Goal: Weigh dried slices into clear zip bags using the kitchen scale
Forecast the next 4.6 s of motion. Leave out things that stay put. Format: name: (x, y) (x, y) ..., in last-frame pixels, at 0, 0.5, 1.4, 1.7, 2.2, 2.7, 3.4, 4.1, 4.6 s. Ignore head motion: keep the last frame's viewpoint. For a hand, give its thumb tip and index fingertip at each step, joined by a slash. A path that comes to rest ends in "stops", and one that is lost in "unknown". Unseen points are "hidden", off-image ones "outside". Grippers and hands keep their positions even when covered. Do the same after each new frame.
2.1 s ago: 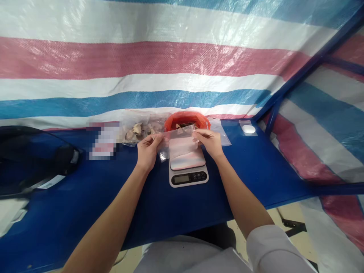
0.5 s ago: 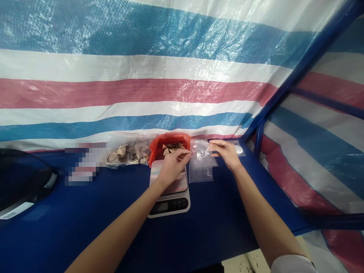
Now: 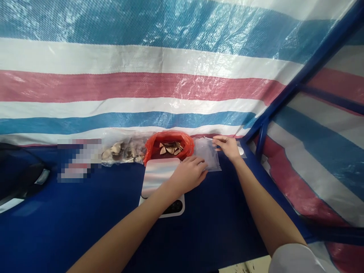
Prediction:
left hand: (206, 171)/(206, 169) (207, 175)/(204, 170) (206, 175)/(204, 166) (207, 172)/(204, 166) (174, 167)/(175, 164) (138, 182)/(143, 170) (140, 183)/(143, 169) (123, 162)/(129, 152) (120, 160)/(129, 149)
right hand: (211, 140)/(212, 139) (205, 139)/(205, 137) (199, 153)/(193, 148) (203, 149)/(197, 145) (198, 173)/(193, 169) (190, 179)/(187, 170) (189, 181)/(186, 170) (189, 172)/(187, 166) (188, 172)/(185, 166)

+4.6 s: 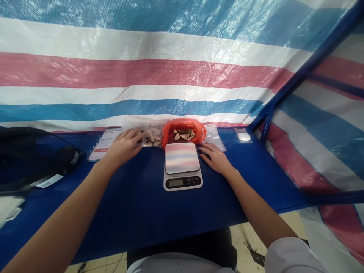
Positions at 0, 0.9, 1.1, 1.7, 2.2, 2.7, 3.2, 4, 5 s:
clear zip bag for dried slices: (136, 133) (138, 134) (151, 136) (165, 150) stops
left hand: (140, 143)/(146, 134) (152, 139)/(153, 136) (162, 144)/(161, 140) (157, 149)/(155, 147) (156, 148)/(154, 144) (173, 134)/(173, 144) (174, 131)/(172, 137) (177, 138)/(175, 141) (171, 139)/(169, 145)
right hand: (201, 154)/(197, 149) (199, 152)/(194, 149) (190, 149)/(184, 145) (180, 142)/(180, 140) (182, 143)/(183, 141) (175, 139)/(173, 139) (172, 137)/(172, 141) (177, 140)/(177, 145) (175, 141)/(174, 142)

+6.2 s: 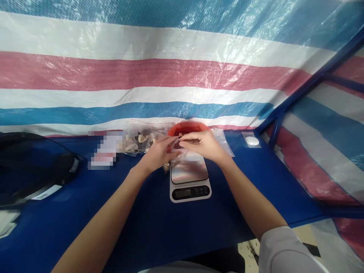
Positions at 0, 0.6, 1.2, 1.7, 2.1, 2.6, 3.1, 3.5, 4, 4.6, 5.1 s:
clear zip bag for dried slices: (176, 155) (176, 155) (176, 152) (173, 140) (173, 130) (174, 124) (169, 124) (173, 127) (174, 127) (174, 123) (175, 120)
left hand: (182, 152)/(181, 139) (182, 152)/(182, 137) (180, 156)/(179, 143) (172, 147)/(169, 140) (177, 135)/(174, 135) (174, 129)/(169, 123) (170, 124)/(162, 117) (174, 121)/(168, 122) (173, 114)/(169, 120) (169, 115)/(164, 118) (172, 110)/(170, 113)
right hand: (181, 144)/(177, 142) (180, 145)/(177, 149) (181, 143)/(179, 142) (190, 133)/(189, 133) (192, 116)/(190, 114) (189, 121)/(188, 122) (186, 129)/(185, 131) (187, 131)/(185, 134) (186, 132)/(186, 135) (188, 130)/(187, 134) (186, 130)/(185, 131)

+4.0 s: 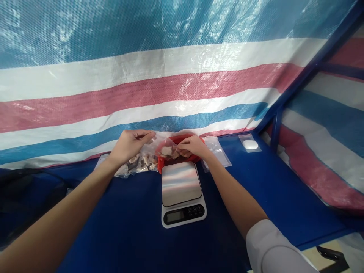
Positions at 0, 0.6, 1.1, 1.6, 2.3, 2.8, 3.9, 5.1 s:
clear zip bag for dried slices: (162, 144) (162, 141) (162, 137) (160, 137) (158, 140) (157, 137) (171, 166) (188, 165)
left hand: (156, 134)/(155, 138) (152, 135)/(150, 138) (155, 129)/(155, 132) (153, 132)/(153, 134) (151, 125)/(152, 130) (148, 129)/(148, 132) (156, 162)/(156, 161) (188, 163)/(187, 166)
right hand: (176, 147)/(177, 150) (178, 144)/(178, 148) (176, 144)/(176, 146) (175, 145)/(175, 147) (174, 144)/(174, 147) (176, 138)/(175, 139) (185, 161)/(187, 156) (199, 159)/(198, 151)

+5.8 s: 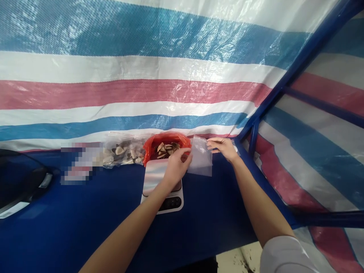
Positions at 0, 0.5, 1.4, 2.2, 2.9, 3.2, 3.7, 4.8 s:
left hand: (193, 155)/(193, 153) (203, 165)/(205, 163) (203, 171)/(201, 165) (194, 169)/(194, 163) (137, 178)/(140, 168) (140, 182)/(142, 169) (140, 182)/(142, 168) (120, 166)/(129, 152)
right hand: (207, 142)/(207, 140) (199, 139)/(200, 138) (194, 152)/(191, 148) (200, 153)/(195, 148) (187, 179)/(185, 170) (187, 179)/(184, 171) (187, 180)/(184, 171) (186, 170)/(183, 165)

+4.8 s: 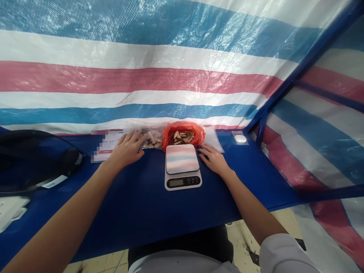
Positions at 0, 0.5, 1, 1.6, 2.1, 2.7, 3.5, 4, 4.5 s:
clear zip bag of dried slices: (138, 134) (139, 135) (138, 136) (159, 137) (175, 147) (174, 150) (169, 148) stops
left hand: (142, 149)/(148, 137) (141, 142)/(146, 138) (141, 139)/(145, 136) (153, 141)/(151, 136) (165, 149)/(162, 146) (160, 147)/(158, 143) (173, 133)/(171, 140) (174, 133)/(173, 138) (177, 136)/(174, 140)
right hand: (200, 154)/(197, 151) (200, 154)/(197, 150) (201, 154)/(197, 150) (192, 149)/(185, 144) (186, 145)/(187, 139) (185, 143)/(185, 141) (173, 138)/(170, 137) (172, 138)/(174, 142) (174, 138)/(174, 141)

